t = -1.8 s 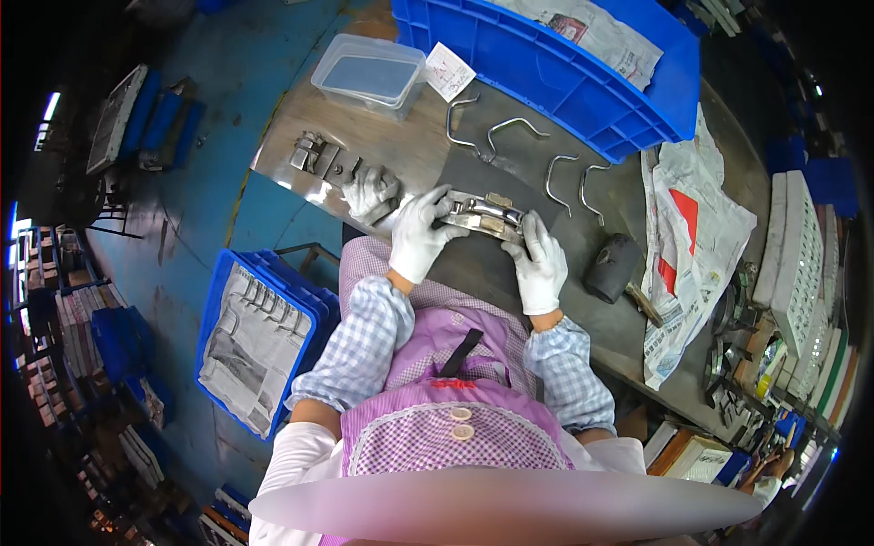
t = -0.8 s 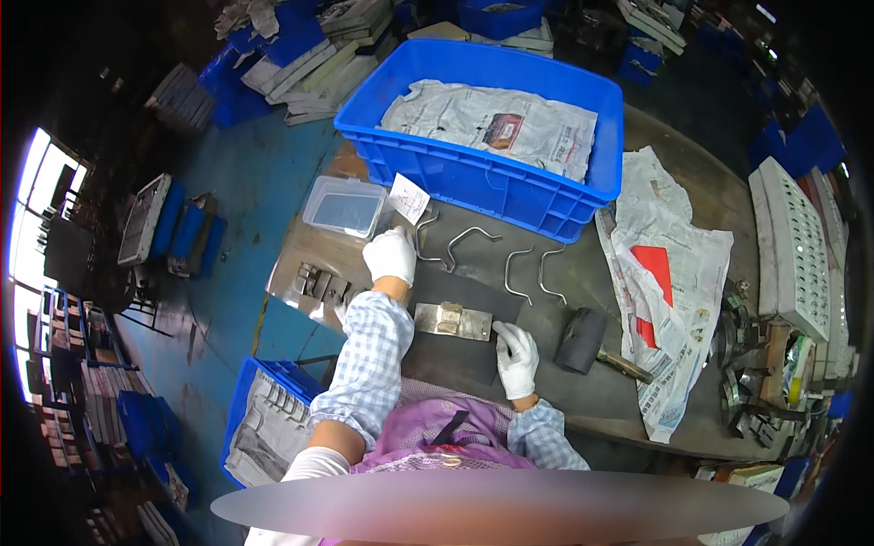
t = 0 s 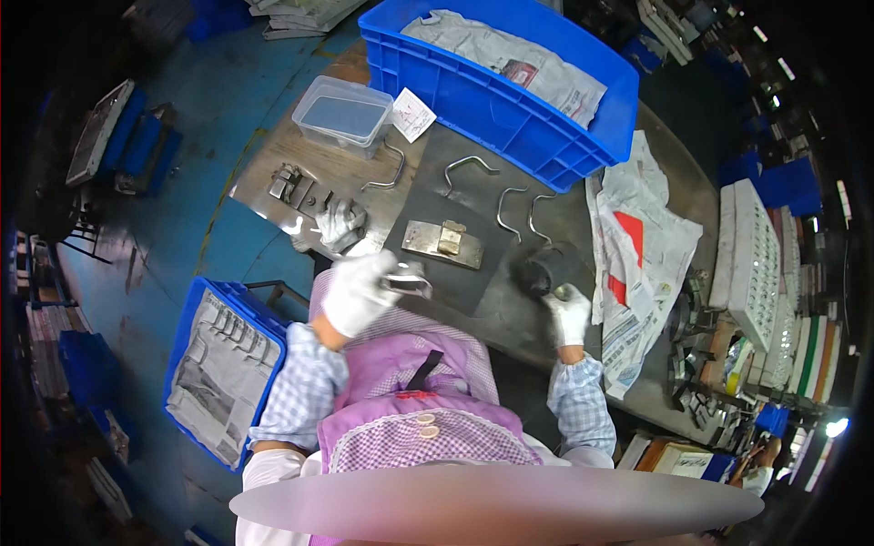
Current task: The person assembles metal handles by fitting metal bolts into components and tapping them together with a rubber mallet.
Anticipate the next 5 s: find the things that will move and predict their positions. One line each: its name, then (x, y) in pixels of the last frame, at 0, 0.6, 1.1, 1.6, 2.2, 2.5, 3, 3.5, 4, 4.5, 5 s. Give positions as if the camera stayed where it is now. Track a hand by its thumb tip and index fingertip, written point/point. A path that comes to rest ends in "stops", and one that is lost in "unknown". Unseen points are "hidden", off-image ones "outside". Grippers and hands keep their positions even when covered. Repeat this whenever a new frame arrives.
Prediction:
black rubber mallet: (549, 270) (546, 320) (566, 304) (566, 304) (566, 304) (566, 304) (566, 304) (566, 304) (560, 307) (554, 250) (550, 307)
bent metal handle: (407, 283) (433, 274) (434, 256) (440, 243) (450, 200) (455, 195) (442, 240) (420, 153) (429, 161) (438, 170) (438, 170)
bent metal handle: (467, 160) (467, 160) (467, 160) (467, 160) (467, 160) (467, 160) (467, 160) (467, 160) (469, 157) (432, 281) (443, 280)
left hand: (396, 272)/(388, 267) (431, 286)/(415, 280) (407, 269)/(408, 245) (422, 267)/(405, 228) (424, 238)/(407, 216) (428, 231)/(407, 218) (428, 253)/(418, 219) (426, 169)/(414, 166) (459, 164)/(449, 161) (423, 287)/(418, 279) (437, 289)/(424, 288)
right hand: (547, 293)/(554, 286) (563, 336)/(562, 324) (461, 275)/(466, 262) (467, 272)/(475, 251) (462, 249)/(477, 230) (467, 245)/(481, 228) (459, 264)/(464, 231) (582, 305)/(597, 291) (563, 329)/(587, 312) (528, 284)/(525, 277) (556, 338)/(560, 330)

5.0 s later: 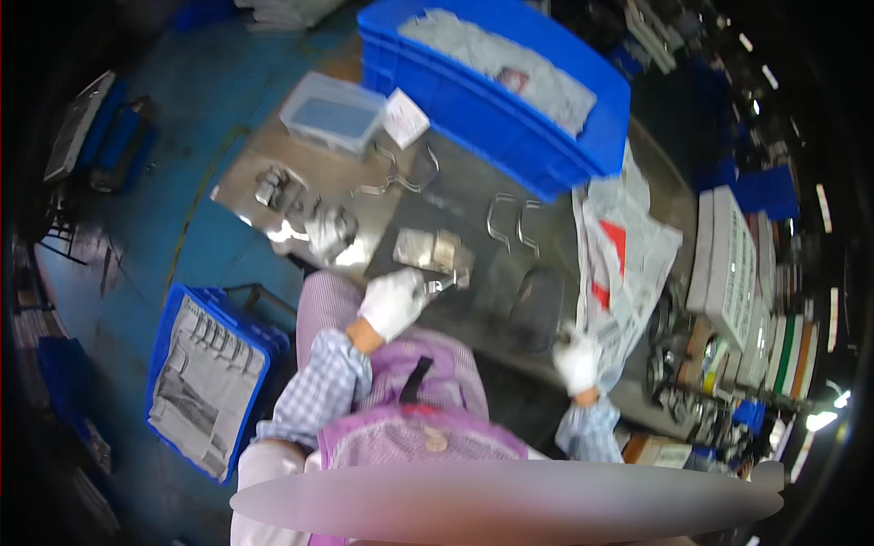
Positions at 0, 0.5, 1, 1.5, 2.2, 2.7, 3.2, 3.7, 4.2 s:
black rubber mallet: (539, 310) (535, 296) (538, 296) (538, 296) (538, 296) (538, 296) (538, 296) (537, 292) (549, 279)
curved metal jig block: (434, 254) (434, 254) (434, 254) (434, 254) (439, 241) (446, 239) (447, 255) stops
bent metal handle: (440, 285) (409, 274) (434, 266) (440, 248) (449, 204) (452, 216) (462, 252) (432, 316) (488, 310)
left hand: (431, 294)/(417, 293) (404, 270)/(415, 294) (391, 281)/(403, 273) (415, 276)/(400, 236) (419, 244)/(402, 220) (418, 248)/(403, 224) (369, 253)/(366, 248) (417, 304)/(423, 297) (481, 302)/(487, 296)
right hand: (547, 340)/(550, 332) (541, 317)/(554, 289) (450, 293)/(456, 269) (468, 274)/(475, 255) (454, 256)/(470, 236) (455, 263)/(475, 242) (445, 260)/(449, 235) (547, 328)/(563, 312) (532, 315)/(528, 311)

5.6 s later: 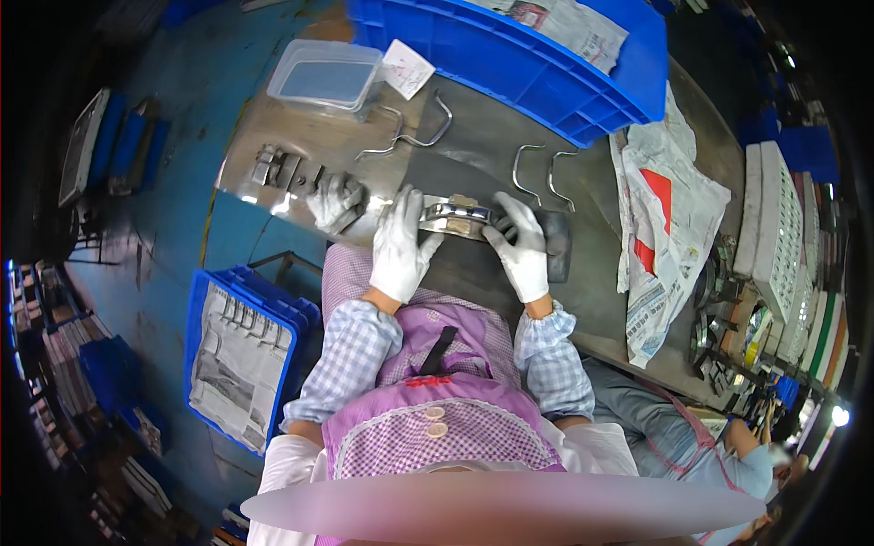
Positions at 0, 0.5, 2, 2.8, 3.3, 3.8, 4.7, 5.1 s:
black rubber mallet: (553, 246) (553, 246) (553, 246) (553, 246) (583, 242) (584, 253) (604, 270) (592, 265)
curved metal jig block: (453, 220) (452, 222) (453, 194) (455, 215) stops
bent metal handle: (455, 212) (453, 213) (462, 151) (470, 199) (513, 141) (488, 158) stops
bent metal handle: (515, 169) (515, 169) (515, 169) (515, 169) (515, 169) (451, 152) (443, 269) (463, 288)
left hand: (438, 233)/(415, 192) (432, 236)/(410, 194) (437, 193)/(412, 177) (467, 208)/(461, 186) (509, 163)/(513, 160) (447, 189)/(432, 171) (438, 250)/(439, 276) (450, 277)/(441, 276)
right hand: (491, 226)/(499, 197) (482, 242)/(491, 216) (475, 210)/(494, 187) (502, 214)/(496, 184) (605, 260)/(607, 239) (582, 286)/(605, 269) (606, 310)/(611, 293) (482, 290)/(481, 262)

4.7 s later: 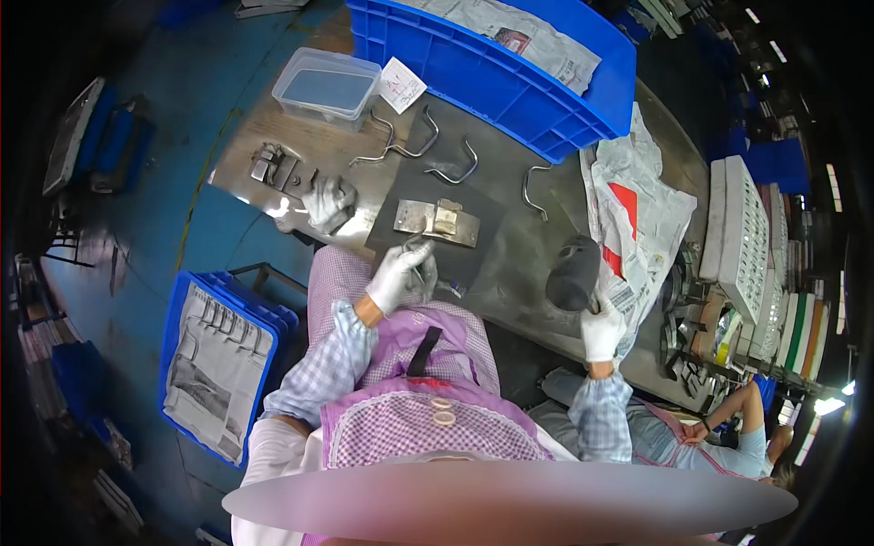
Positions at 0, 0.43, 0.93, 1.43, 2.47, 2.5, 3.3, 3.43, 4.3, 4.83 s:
black rubber mallet: (575, 274) (564, 267) (564, 267) (564, 267) hidden hidden hidden hidden (570, 271) (643, 237)
bent metal handle: (432, 266) (449, 285) (439, 218) (440, 210) (437, 205) (436, 200) hidden hidden (508, 170) (508, 170)
bent metal handle: (526, 188) (526, 188) (526, 188) (526, 188) hidden hidden hidden hidden (454, 268) (441, 248)
left hand: (427, 250)/(427, 275) (436, 277)/(427, 276) (423, 246)/(408, 202) (412, 231)/(401, 204) (450, 226)/(424, 196) (446, 225)/(421, 195) (442, 231)/(423, 188) (445, 237)/(426, 193) (460, 285)/(446, 288) (430, 254)/(418, 250)
right hand: (578, 310)/(582, 295) (466, 287)/(466, 261) (467, 239)/(471, 219) (451, 246)/(472, 219) (475, 217)/(494, 181) (479, 211)/(483, 178) (449, 125)/(446, 116) (458, 129)/(457, 121) (577, 289)/(597, 272) (556, 282)/(535, 274)

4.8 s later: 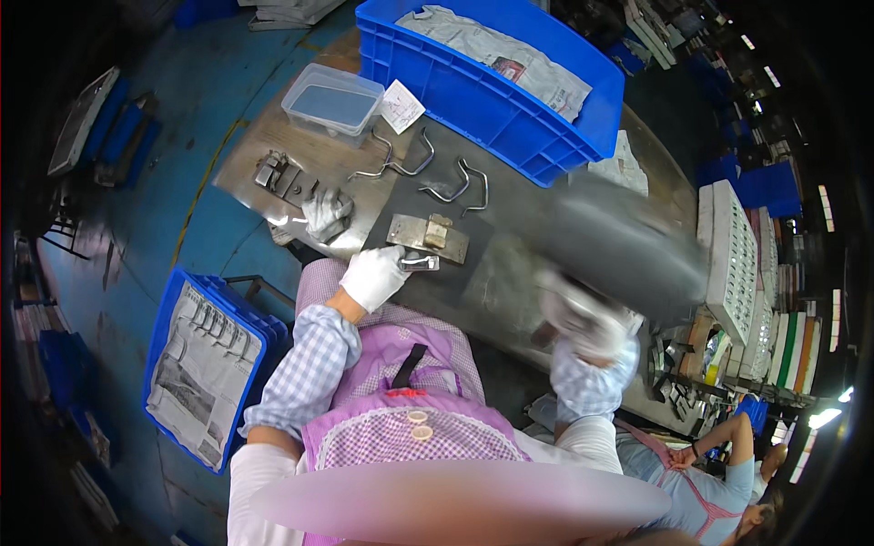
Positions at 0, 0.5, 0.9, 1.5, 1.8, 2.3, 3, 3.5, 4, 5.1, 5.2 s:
black rubber mallet: (621, 246) (563, 290) (553, 281) stops
bent metal handle: (430, 156) (430, 156) (430, 156) (430, 156) (430, 156) (430, 156) (430, 156) (430, 156) (440, 185) (245, 281) (215, 340)
bent metal handle: (460, 188) (460, 188) (460, 188) (460, 188) (460, 188) (460, 188) (460, 188) (460, 188) (464, 173) stops
bent metal handle: (485, 187) (485, 187) (485, 187) (485, 187) (485, 187) (485, 187) (485, 187) (485, 187) (477, 188) (483, 166) (482, 163)
bent metal handle: (421, 262) (416, 279) (421, 282) (437, 233) (434, 231) (431, 232) (447, 184) (431, 230) (455, 207) (240, 307) (215, 354)
left hand: (409, 268)/(397, 263) (414, 255)/(412, 279) (406, 253)/(421, 278) (414, 260)/(402, 222) (410, 255)/(399, 215) (406, 251)/(392, 215) (422, 221)/(400, 205) (407, 257)/(392, 224) (465, 217)/(442, 219) (260, 314)/(256, 300) (234, 359)/(230, 353)
right hand: (532, 294)/(510, 286) (571, 319)/(575, 303) (439, 308)/(436, 277) (461, 257)/(468, 236) (453, 264)/(464, 242) (447, 267)/(465, 242) (455, 237)/(470, 219) (448, 265)/(467, 234) (487, 207)/(478, 188) (490, 185)/(475, 170) (488, 183)/(474, 167)

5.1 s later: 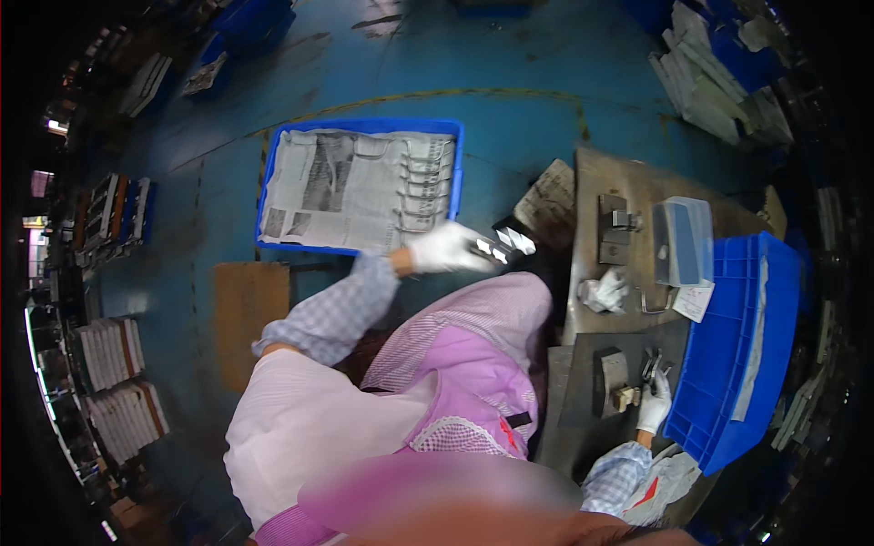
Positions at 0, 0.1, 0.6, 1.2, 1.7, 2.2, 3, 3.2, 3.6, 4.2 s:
bent metal handle: (655, 308) (655, 308) (655, 308) (655, 308) (655, 308) (655, 308) (655, 308) (662, 311) (673, 336) (369, 182)
bent metal handle: (513, 242) (419, 212) (367, 217) (353, 224) stops
bent metal handle: (651, 364) (652, 362) (665, 365) (485, 202) (352, 199) (360, 204) stops
bent metal handle: (658, 371) (660, 369) (668, 376) (513, 225) (370, 212) (375, 198) hidden hidden hidden hidden
bent metal handle: (492, 251) (407, 222) (358, 220) (352, 239) stops
left hand: (488, 270)/(493, 254) (409, 241)/(408, 229) (361, 230)/(364, 222) (297, 215)/(292, 211) (296, 222)/(295, 225) (296, 224)/(295, 226) (537, 239)/(547, 227) (651, 318)/(653, 307) (654, 342)/(654, 329) (364, 185)/(367, 182)
right hand: (648, 388)/(655, 371) (648, 386)/(657, 369) (659, 385)/(664, 380) (506, 235)/(507, 222) (365, 215)/(368, 209) (374, 206)/(363, 195) (487, 329)/(485, 316) (514, 351)/(516, 336) (576, 390)/(583, 380) (589, 381)/(596, 372)

